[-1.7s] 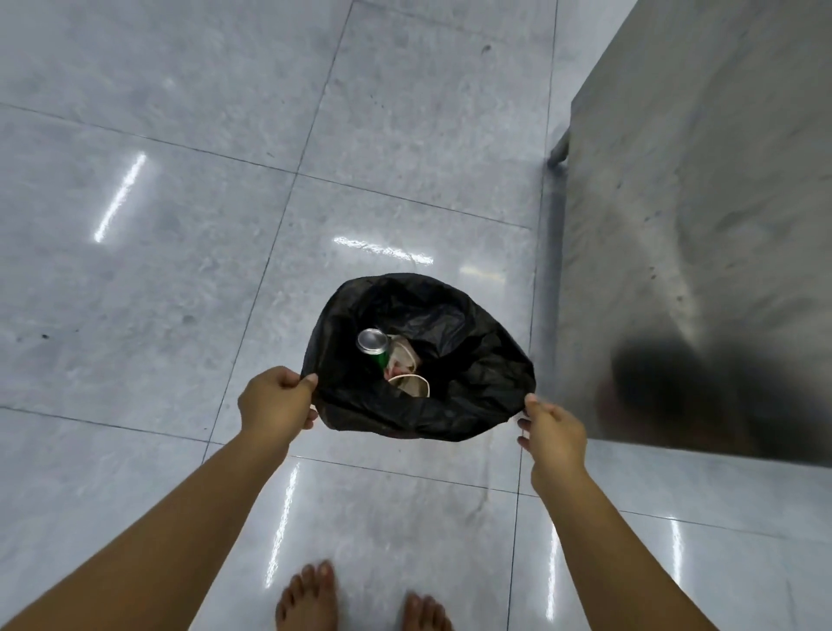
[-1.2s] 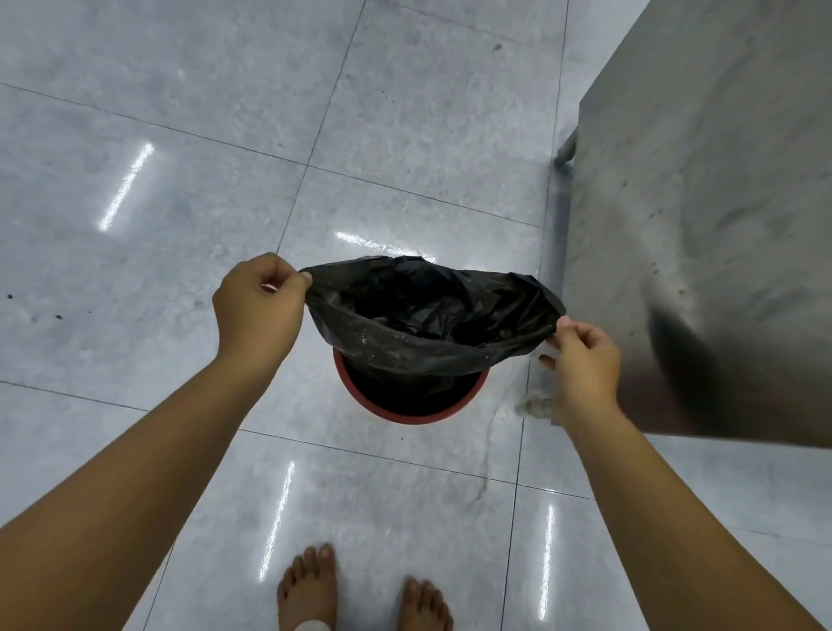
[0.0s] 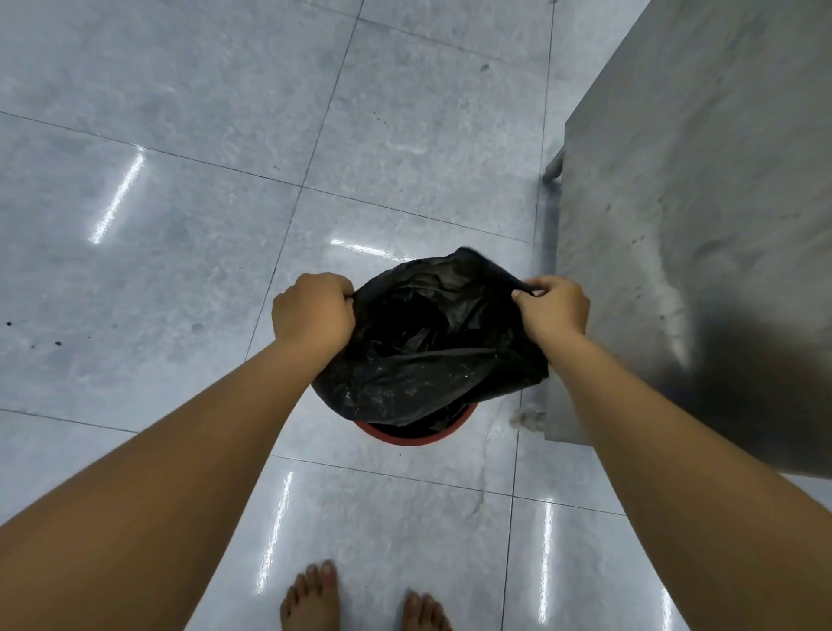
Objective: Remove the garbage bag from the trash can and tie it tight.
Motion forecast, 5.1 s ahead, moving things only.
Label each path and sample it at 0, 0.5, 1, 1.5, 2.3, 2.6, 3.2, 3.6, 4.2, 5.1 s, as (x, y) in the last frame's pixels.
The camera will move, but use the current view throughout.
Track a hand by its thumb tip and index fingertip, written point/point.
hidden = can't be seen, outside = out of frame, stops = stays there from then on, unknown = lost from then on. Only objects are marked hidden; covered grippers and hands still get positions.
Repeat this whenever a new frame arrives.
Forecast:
black garbage bag: (429, 341) (429, 356) (427, 352) (412, 361) (409, 352) (411, 366) (408, 345) (409, 362) (411, 341) (413, 350)
clear plastic tie strip: (486, 462) (486, 462) (486, 462) (486, 462) (486, 462) (486, 462) (486, 462) (486, 462) (486, 462) (495, 308)
left hand: (340, 291)/(350, 293) (300, 300)/(327, 300) (228, 475)/(153, 376) (393, 376)/(381, 271) (422, 350)/(431, 305) (435, 353)/(453, 345) (428, 330)/(442, 291) (434, 393)/(440, 322) (443, 350)/(436, 321) (435, 366)/(437, 329)
right hand: (516, 289)/(515, 285) (585, 326)/(578, 325) (574, 456)/(598, 395) (462, 382)/(465, 334) (458, 311)/(450, 298) (491, 275)/(475, 277) (409, 332)/(409, 306) (419, 348)/(404, 337) (483, 482)/(501, 481) (482, 305)/(473, 297)

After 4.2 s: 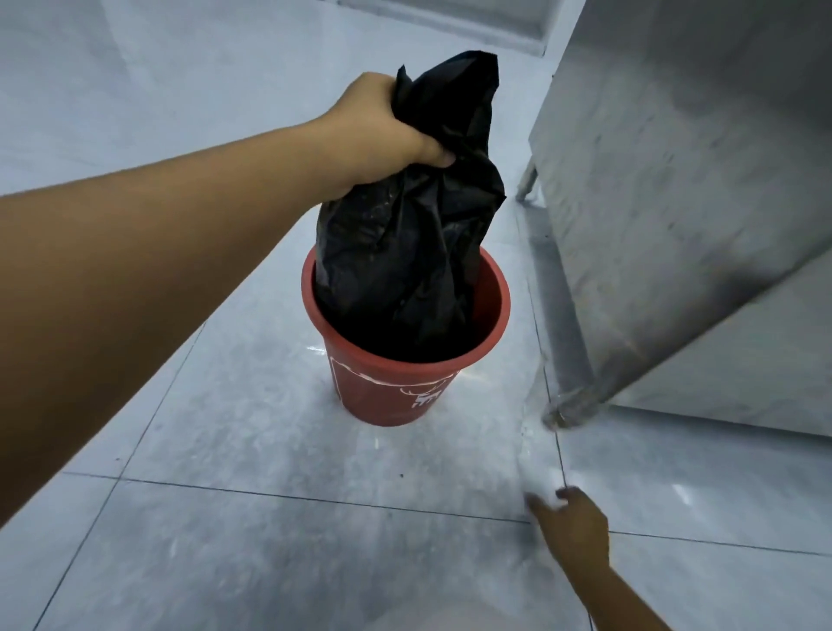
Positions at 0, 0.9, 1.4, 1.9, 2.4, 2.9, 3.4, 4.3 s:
black garbage bag: (408, 234) (412, 240) (396, 234) (383, 238) (392, 235) (394, 232) (397, 221) (401, 229)
clear plastic tie strip: (530, 442) (513, 142) (489, 170) (501, 206) (499, 239) (494, 234) (434, 254) (417, 260)
left hand: (459, 157)/(444, 126) (451, 175)/(446, 141) (427, 151)/(411, 142) (405, 152)/(380, 146) (440, 128)/(404, 136) (434, 118)/(380, 139) (443, 106)/(394, 135) (440, 123)/(401, 143)
right hand: (527, 497)/(552, 498) (496, 144)/(483, 138) (499, 179)/(487, 168) (522, 228)/(525, 230) (507, 246)/(508, 246) (511, 251)/(522, 257) (395, 276)/(397, 267) (414, 265)/(464, 240)

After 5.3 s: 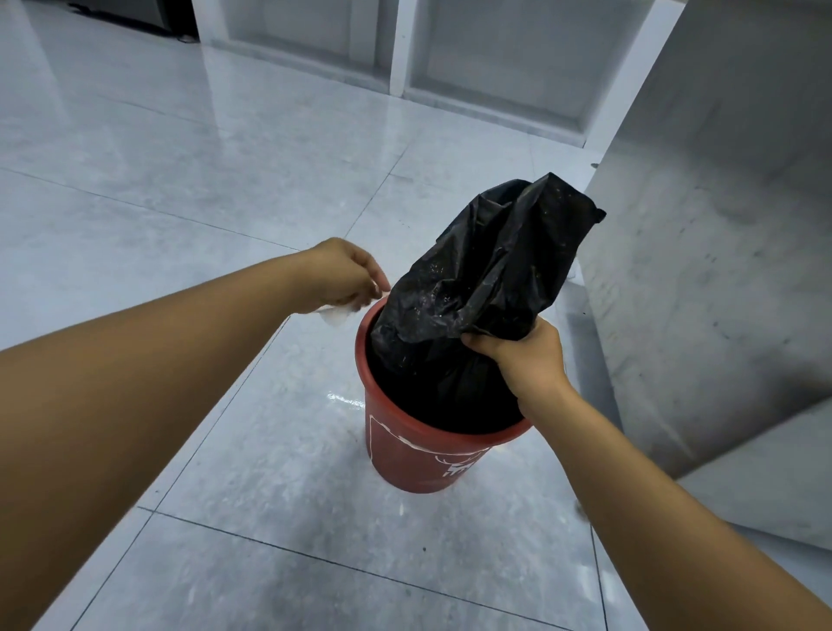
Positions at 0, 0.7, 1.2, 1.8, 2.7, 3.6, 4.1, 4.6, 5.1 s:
black garbage bag: (468, 306) (479, 303) (471, 297) (472, 294) (485, 298) (499, 310) (499, 312) (495, 319) (490, 317)
clear plastic tie strip: (341, 312) (412, 342) (473, 374) (471, 358) (469, 342) (491, 339) (484, 352) (474, 367) (472, 367)
left hand: (364, 297)/(380, 293) (414, 398)/(437, 391) (463, 363)/(467, 340) (471, 330)/(464, 341) (409, 318)/(417, 298) (453, 287)/(463, 289) (470, 299)/(486, 303) (456, 305)/(468, 299) (446, 303)/(452, 302)
right hand: (460, 332)/(484, 311) (485, 326)/(482, 330) (472, 328)/(501, 314) (478, 358)/(478, 365) (540, 350)/(539, 347) (566, 334)/(557, 327) (541, 320)/(525, 308) (499, 318)/(484, 315) (480, 349)/(474, 316)

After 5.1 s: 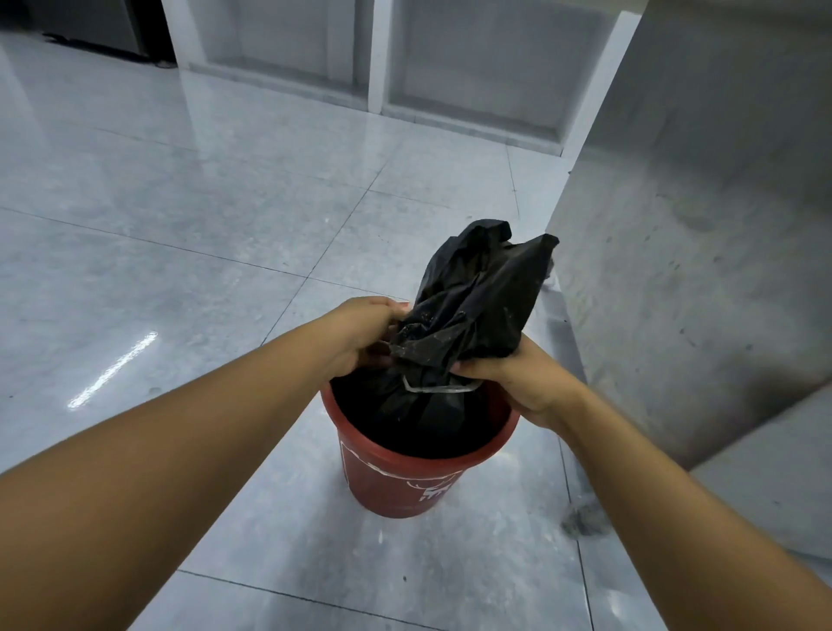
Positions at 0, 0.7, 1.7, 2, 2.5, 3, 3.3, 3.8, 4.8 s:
black garbage bag: (455, 336) (453, 334) (441, 335) (433, 332) (437, 329) (438, 327) (443, 326) (427, 314) (442, 246)
clear plastic tie strip: (439, 388) (440, 386) (442, 368) (463, 354) (460, 352) (452, 348) (446, 349) (435, 340) (441, 247)
left hand: (412, 322)/(417, 321) (399, 360)/(442, 342) (425, 364)/(426, 334) (426, 352)/(423, 322) (437, 338)/(419, 315) (442, 335)/(418, 319) (443, 340)/(420, 332) (432, 347)/(421, 330) (439, 249)/(430, 221)
right hand: (444, 370)/(439, 335) (450, 355)/(452, 322) (470, 368)/(471, 368) (499, 359)/(498, 353) (483, 382)/(484, 374) (472, 388)/(470, 348) (469, 348)/(477, 372) (414, 362)/(415, 342) (448, 245)/(464, 202)

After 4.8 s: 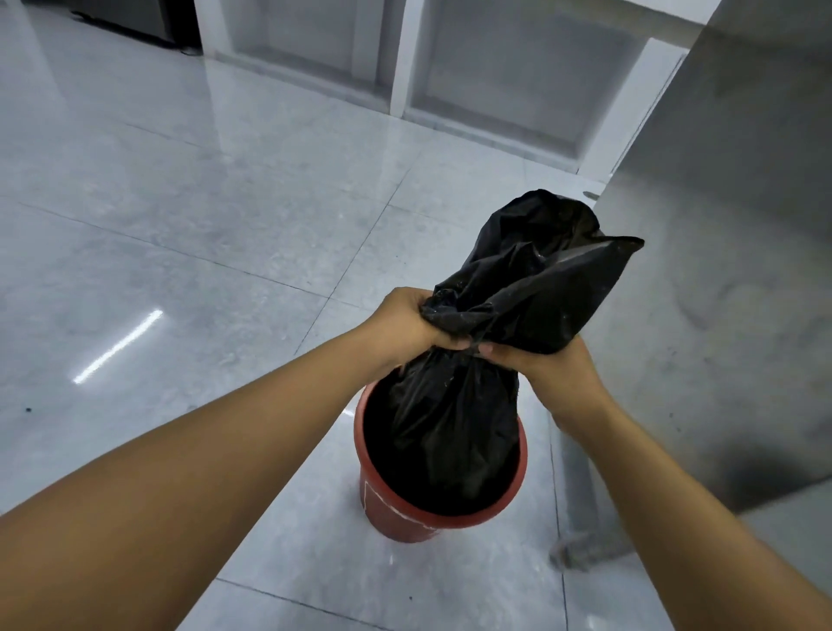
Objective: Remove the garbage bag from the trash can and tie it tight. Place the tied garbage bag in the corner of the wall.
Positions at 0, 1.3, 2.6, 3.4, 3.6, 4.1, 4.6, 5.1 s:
black garbage bag: (474, 349) hidden hidden outside outside outside outside outside
clear plastic tie strip: (473, 347) hidden hidden outside outside outside outside outside

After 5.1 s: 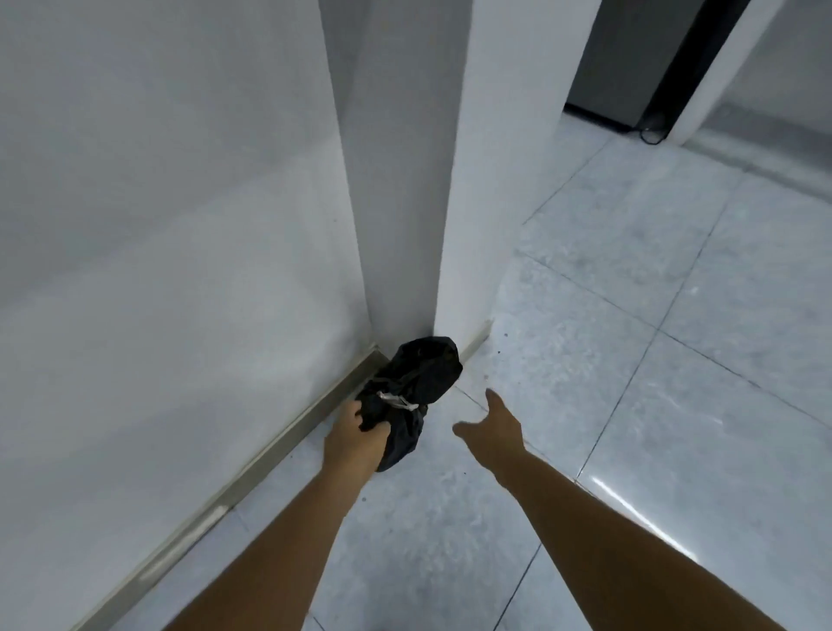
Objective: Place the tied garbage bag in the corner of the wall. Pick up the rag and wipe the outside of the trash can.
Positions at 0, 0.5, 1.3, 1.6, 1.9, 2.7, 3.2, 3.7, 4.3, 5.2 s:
left hand: (386, 420)/(360, 399) outside unknown
right hand: (454, 421)/(488, 390) outside unknown

